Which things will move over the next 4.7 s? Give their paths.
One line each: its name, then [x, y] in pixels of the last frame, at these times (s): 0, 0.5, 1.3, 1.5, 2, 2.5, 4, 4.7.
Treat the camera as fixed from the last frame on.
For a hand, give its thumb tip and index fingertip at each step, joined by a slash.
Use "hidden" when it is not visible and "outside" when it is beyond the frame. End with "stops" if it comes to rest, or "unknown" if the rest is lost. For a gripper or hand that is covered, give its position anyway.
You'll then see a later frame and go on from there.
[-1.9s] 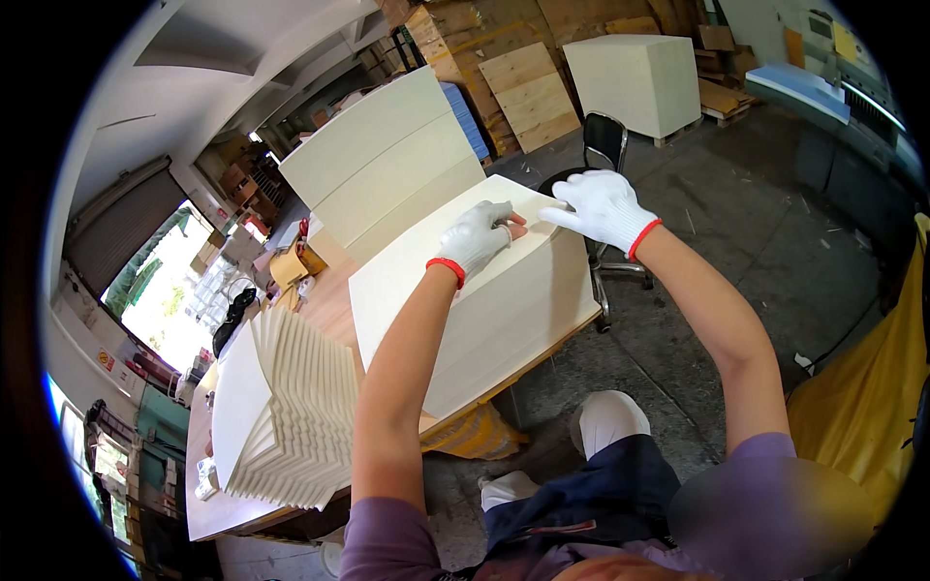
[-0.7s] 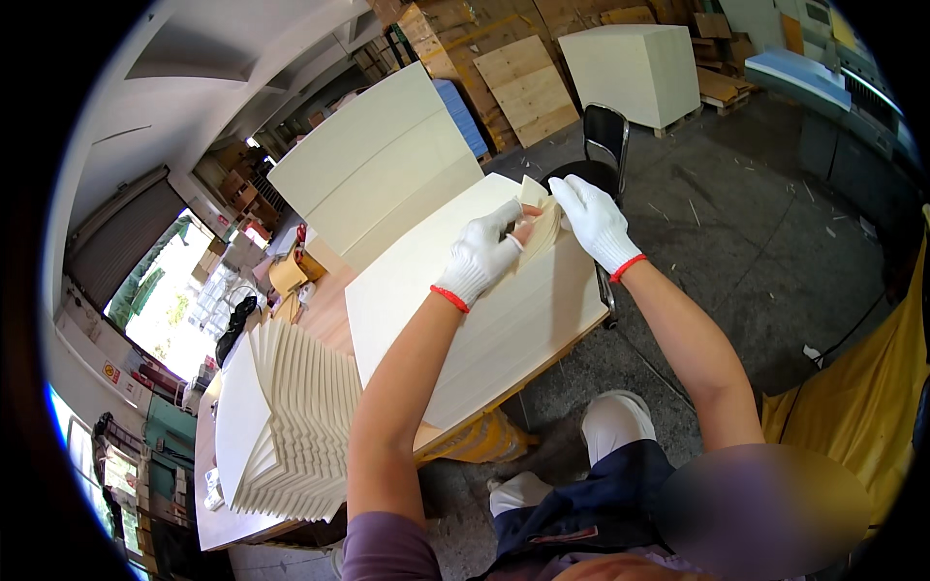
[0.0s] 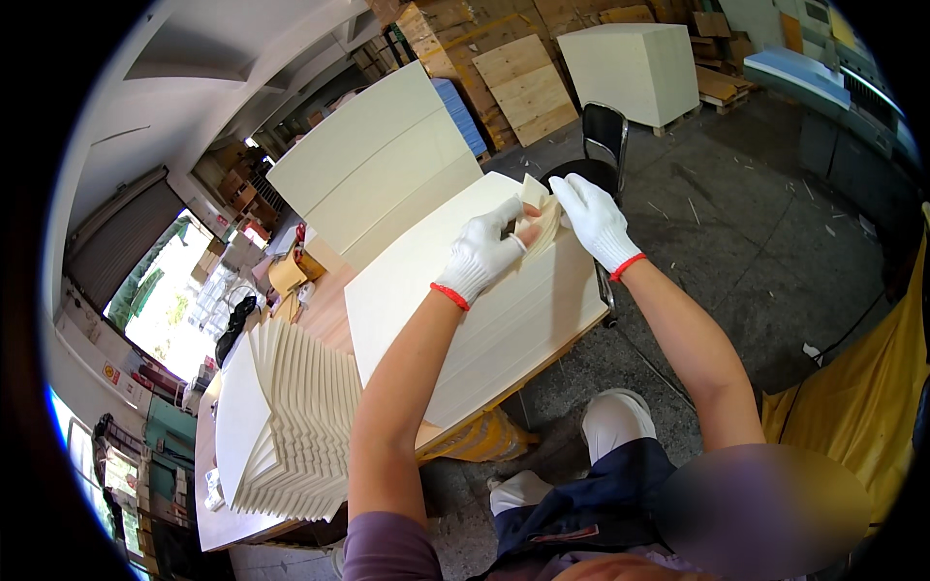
left hand: [537, 231]/[533, 216] [524, 223]/[528, 207] [531, 234]/[532, 206] [523, 228]/[526, 187] [543, 242]/[536, 212] stops

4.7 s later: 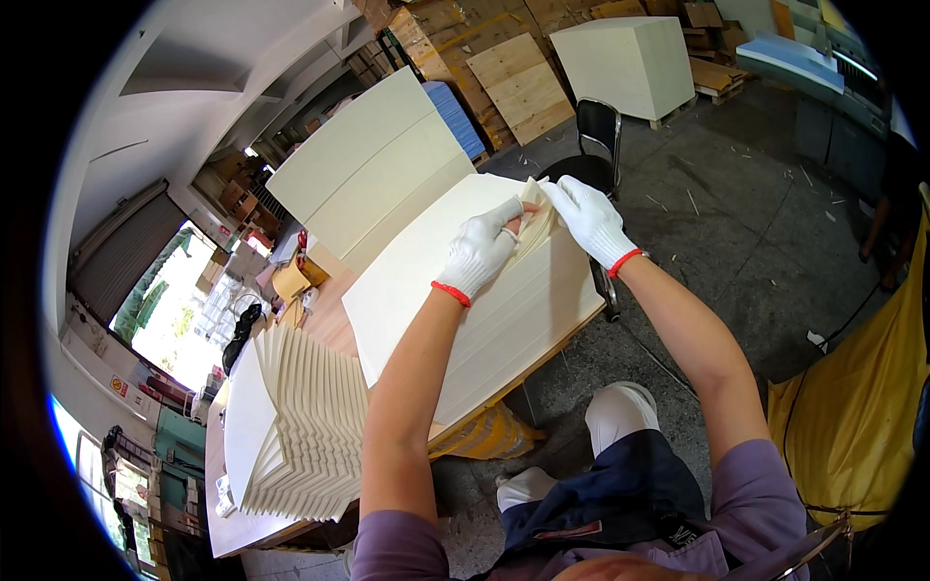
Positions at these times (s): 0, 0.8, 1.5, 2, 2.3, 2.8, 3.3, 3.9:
left hand: [521, 224]/[528, 207] [527, 235]/[527, 219] [530, 232]/[529, 214] [525, 228]/[524, 209] [533, 236]/[526, 214] [525, 229]/[528, 212] [534, 235]/[532, 218] [534, 238]/[535, 214]
right hand: [549, 185]/[563, 203] [550, 219]/[579, 223] [546, 183]/[558, 206] stops

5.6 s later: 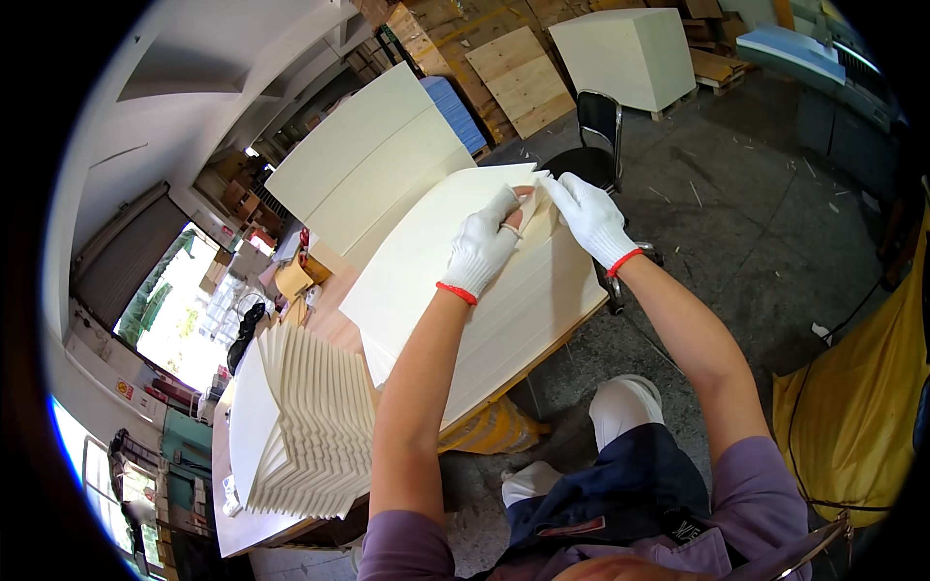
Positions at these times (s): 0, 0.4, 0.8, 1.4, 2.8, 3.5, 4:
fanned batch of cream paper sheets: [427, 245] [429, 243] [429, 245] [430, 245] [446, 264] [270, 367] [246, 400]
left hand: [531, 220]/[526, 202] [538, 230]/[533, 209] [527, 219]/[531, 208] [524, 218]/[535, 204] [438, 362]/[469, 341] [281, 470]/[273, 445] [254, 447]/[251, 438]
right hand: [550, 181]/[561, 200] [551, 181]/[562, 198] [552, 183]/[564, 199] [553, 184]/[562, 197] [555, 210]/[545, 199] [351, 342]/[353, 326] [263, 390]/[273, 395]

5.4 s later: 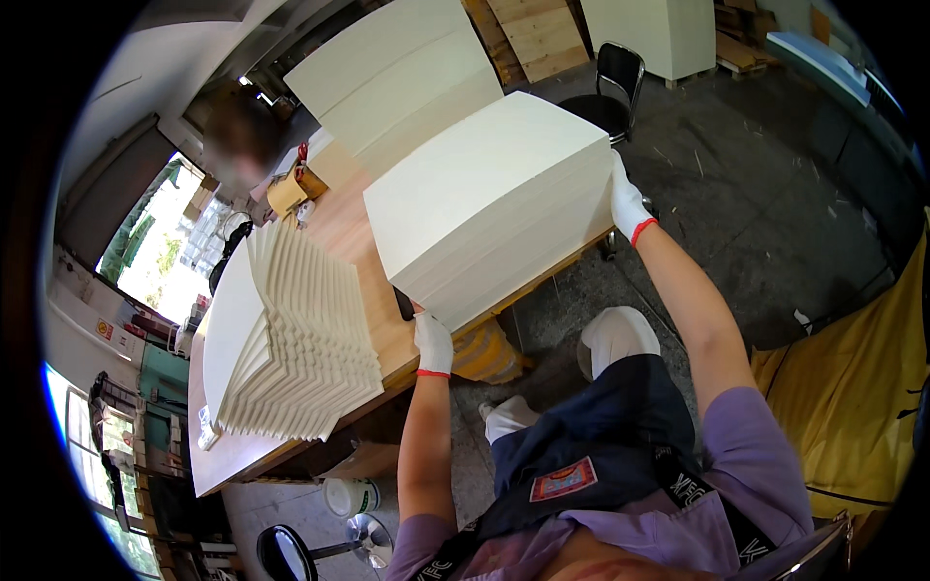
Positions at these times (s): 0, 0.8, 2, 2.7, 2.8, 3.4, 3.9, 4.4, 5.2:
fanned batch of cream paper sheets: [472, 171] [477, 171] [456, 149] stops
thick squared stack of cream paper: [497, 232] [498, 233] [517, 222] stops
left hand: [408, 295]/[418, 286] [402, 306]/[407, 296] [541, 149]/[546, 128] [548, 151]/[549, 133] [550, 154]/[548, 134] [554, 152]/[551, 137] [551, 149]/[551, 136] [557, 152]/[555, 132] [568, 156]/[556, 134]
right hand: [613, 151]/[604, 166] [618, 156]/[600, 172] [579, 100]/[585, 131] [580, 104]/[584, 128] [580, 104]/[583, 128] [579, 105]/[583, 127] [580, 106]/[584, 130] [580, 106]/[584, 129] [581, 112]/[590, 134]

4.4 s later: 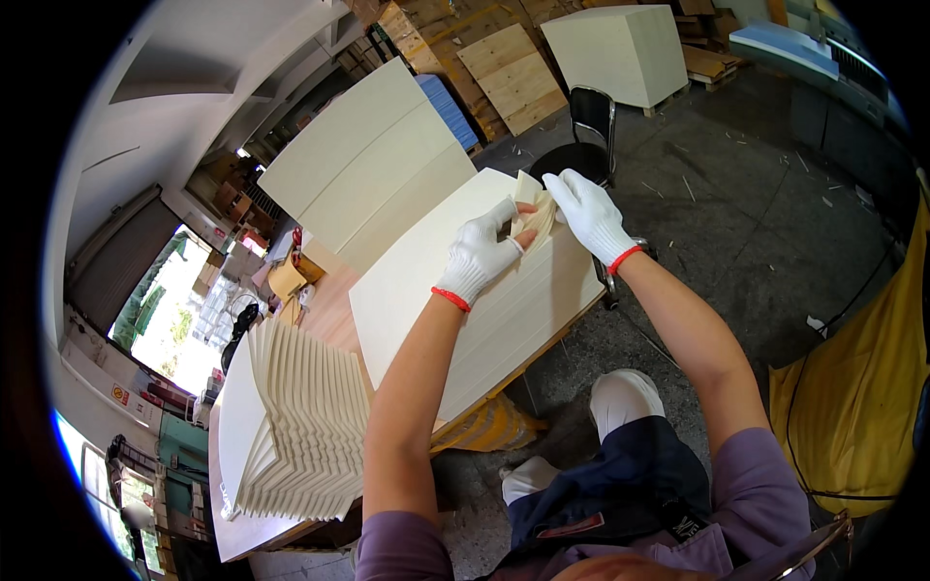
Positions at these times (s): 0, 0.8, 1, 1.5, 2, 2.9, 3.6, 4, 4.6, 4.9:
left hand: [531, 231]/[528, 208] [544, 233]/[530, 209] [542, 232]/[529, 208] [528, 228]/[535, 208] [518, 218]/[532, 203] [531, 227]/[530, 208] [535, 230]/[534, 205] [525, 218]/[525, 185] [540, 235]/[529, 205] [530, 228]/[533, 209]
right hand: [548, 177]/[558, 198] [551, 181]/[566, 202] [550, 181]/[565, 202] [547, 175]/[560, 203] [557, 208]/[578, 206] [553, 180]/[563, 197] [553, 181]/[563, 200] stops

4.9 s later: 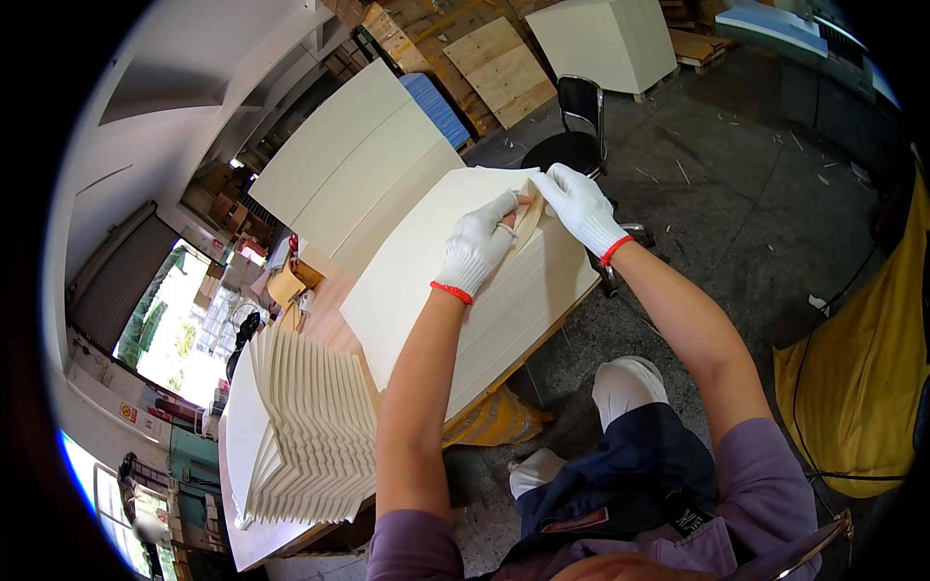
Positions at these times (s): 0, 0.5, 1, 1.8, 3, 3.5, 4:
right hand: [535, 172]/[551, 196] [538, 172]/[552, 194] [542, 197]/[555, 188] [538, 177]/[555, 196] [545, 210]/[564, 198] [540, 180]/[551, 195] [540, 180]/[556, 193]

